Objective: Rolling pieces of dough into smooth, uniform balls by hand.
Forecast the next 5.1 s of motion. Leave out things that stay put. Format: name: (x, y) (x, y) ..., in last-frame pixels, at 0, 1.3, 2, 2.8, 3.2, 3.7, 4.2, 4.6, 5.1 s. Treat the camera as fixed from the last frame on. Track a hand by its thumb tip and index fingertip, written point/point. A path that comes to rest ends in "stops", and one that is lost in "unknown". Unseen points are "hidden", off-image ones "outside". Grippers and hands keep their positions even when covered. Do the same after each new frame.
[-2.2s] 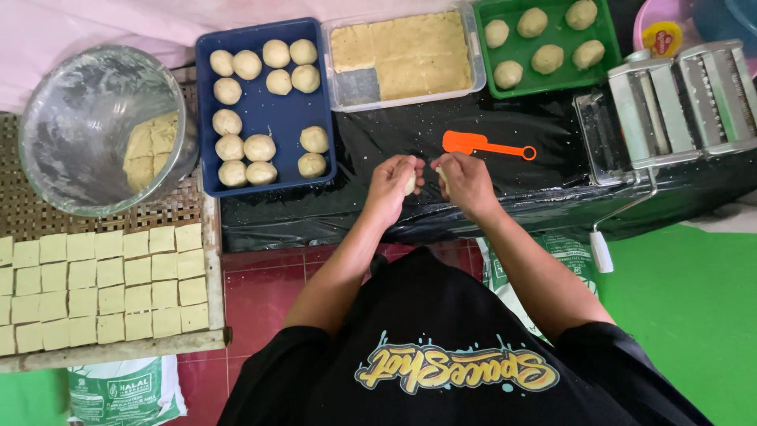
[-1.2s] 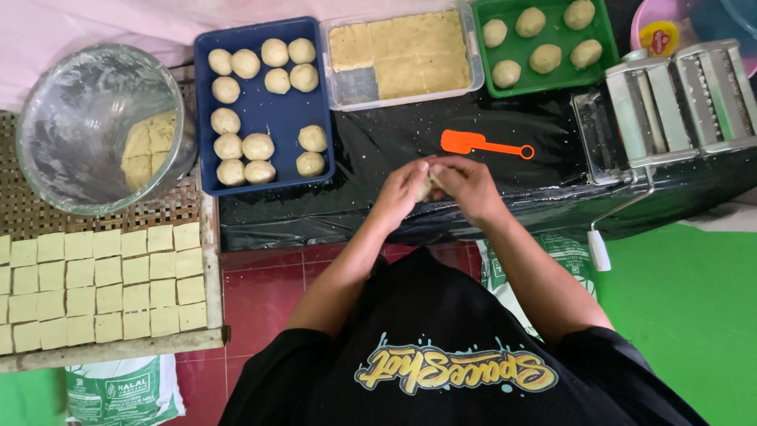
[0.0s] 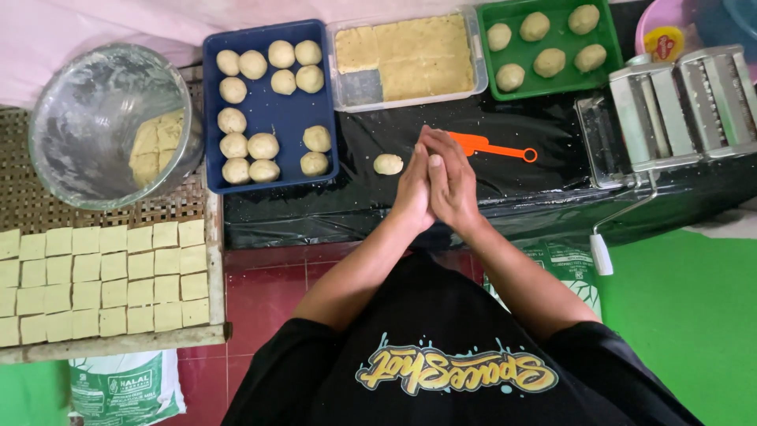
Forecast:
left hand: (419, 146)/(434, 132) (430, 161)/(440, 141) (486, 183)/(516, 183) (397, 147)/(399, 125) (397, 136)/(391, 104) (396, 138)/(400, 101) (390, 118)/(414, 109) (389, 125)/(389, 99) (408, 110)/(422, 101)
right hand: (437, 154)/(423, 133) (456, 201)/(441, 168) (472, 177)/(465, 150) (382, 169)/(379, 141) (405, 139)/(401, 114) (407, 140)/(406, 101) (390, 154)/(391, 113) (402, 139)/(390, 117) (426, 129)/(427, 92)

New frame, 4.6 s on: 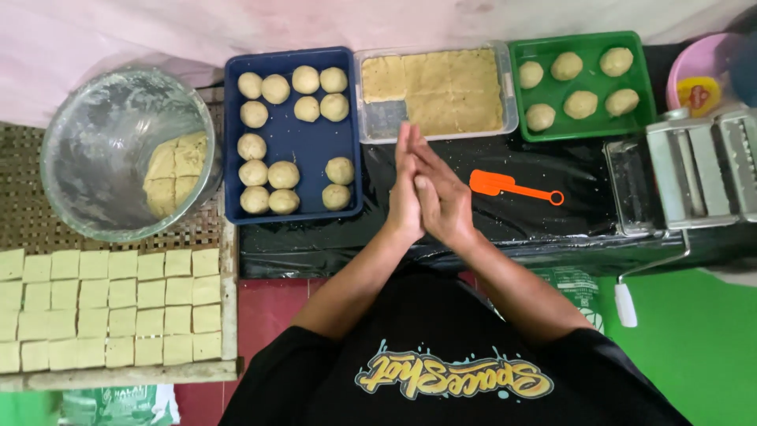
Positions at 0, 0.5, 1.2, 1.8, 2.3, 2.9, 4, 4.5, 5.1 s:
left hand: (405, 155)/(406, 127) (427, 142)/(440, 132) (418, 145)/(451, 137) (417, 146)/(427, 133) (430, 149)/(432, 129) (415, 148)/(444, 143) (432, 151)/(466, 142) (423, 157)/(461, 146) (405, 158)/(394, 135)
right hand: (420, 175)/(408, 151) (444, 163)/(446, 124) (427, 179)/(424, 145) (429, 170)/(425, 143) (471, 145)/(448, 120) (436, 171)/(429, 133) (472, 155)/(463, 124) (455, 165)/(446, 144) (406, 163)/(396, 147)

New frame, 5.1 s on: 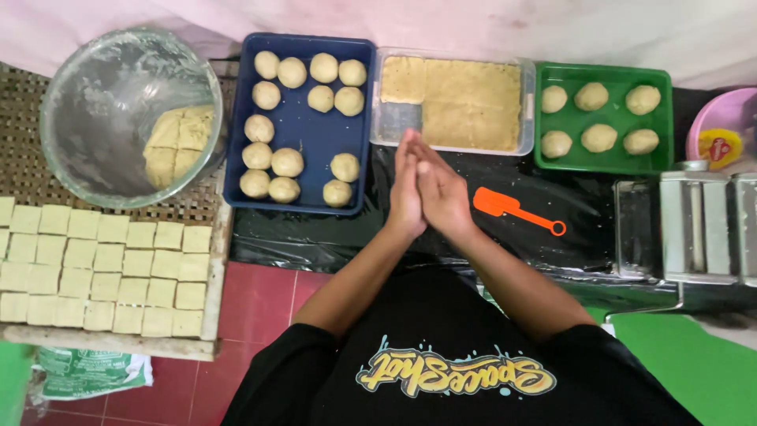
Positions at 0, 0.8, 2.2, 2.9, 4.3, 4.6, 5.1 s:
small pale dough ball: hidden (419, 148) (390, 120) stops
small pale dough ball: (413, 208) (413, 208) (434, 181) (458, 171) hidden (466, 178) (466, 165)
left hand: (419, 159)/(411, 133) (365, 159)/(379, 148) (428, 185)/(424, 168) (441, 178)/(439, 153) (428, 147)/(439, 120) (443, 156)/(450, 136) (454, 164)/(451, 141)
right hand: (421, 167)/(412, 148) (407, 162)/(414, 136) (427, 200)/(430, 157) (454, 187)/(467, 154) (450, 163)/(450, 142) (465, 156)/(461, 132) (461, 170)/(468, 144)

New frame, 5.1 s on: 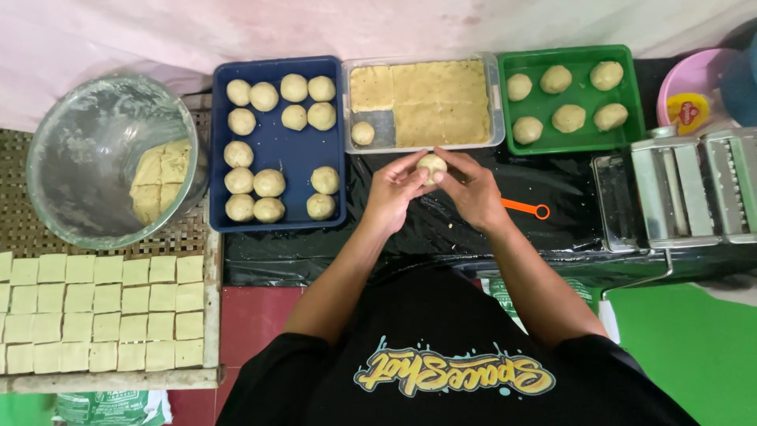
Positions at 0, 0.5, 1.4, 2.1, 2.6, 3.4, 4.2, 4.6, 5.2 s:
left hand: (428, 170)/(424, 149) (433, 179)/(427, 151) (398, 148)/(402, 138) (410, 157)/(413, 133) (425, 156)/(412, 122) (416, 152)/(409, 120) (414, 152)/(410, 120) (415, 152)/(428, 134) (403, 147)/(425, 132)
right hand: (436, 175)/(440, 149) (435, 175)/(440, 153) (434, 160)/(425, 150) (420, 170)/(413, 148) (426, 161)/(426, 132) (432, 164)/(422, 150) (426, 167)/(417, 153) (427, 169)/(422, 135) (410, 176)/(405, 164)

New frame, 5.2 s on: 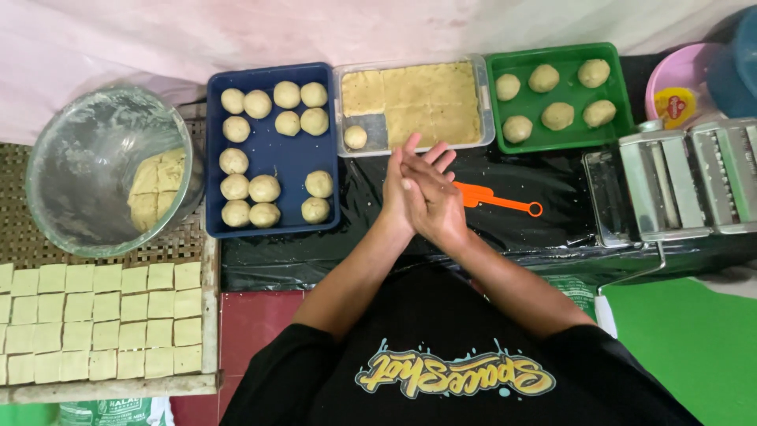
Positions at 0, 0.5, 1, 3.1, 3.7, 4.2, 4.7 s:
left hand: (397, 149)/(418, 134) (402, 164)/(411, 146) (407, 159)/(408, 135) (409, 152)/(426, 153) (401, 156)/(405, 137) (411, 158)/(408, 133) (406, 157)/(425, 156)
right hand: (403, 177)/(398, 165) (410, 177)/(406, 150) (436, 149)/(424, 148) (426, 157)/(419, 134) (404, 184)/(397, 155) (425, 157)/(418, 136) (419, 161)/(414, 135)

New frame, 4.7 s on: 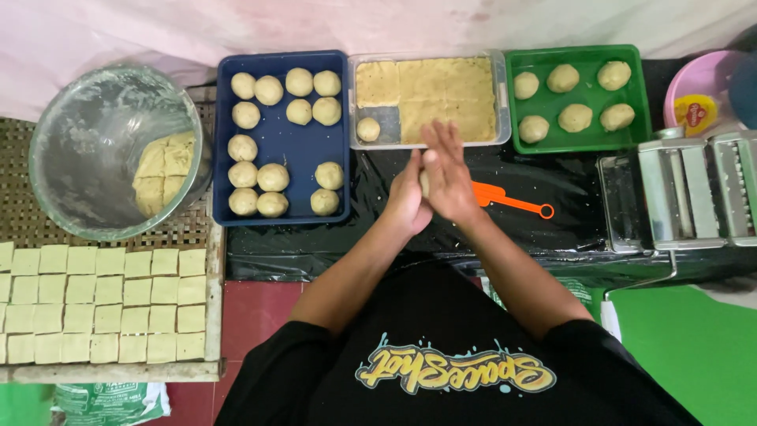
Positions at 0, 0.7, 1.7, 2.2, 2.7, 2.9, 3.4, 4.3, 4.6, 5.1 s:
small pale dough ball: (368, 129) (368, 129) (368, 129) (368, 129) (368, 129) (368, 129) (372, 130) (378, 133) (323, 155) (328, 159)
small pale dough ball: (425, 182) hidden hidden (352, 187) (338, 161) (337, 157) (347, 157) stops
left hand: (415, 151)/(434, 150) (402, 157)/(412, 144) (358, 173)/(376, 165) (340, 180)/(356, 161) (287, 177)/(296, 160) (293, 192)/(295, 177) (315, 206)/(312, 190) (318, 208)/(316, 196) stops
right hand: (430, 156)/(426, 129) (409, 170)/(401, 146) (363, 176)/(358, 151) (351, 168)/(348, 141) (339, 178)/(331, 150) (345, 170)/(337, 150) (365, 147)/(362, 135) (384, 149)/(386, 126) (333, 169)/(327, 147) (345, 160)/(335, 133)

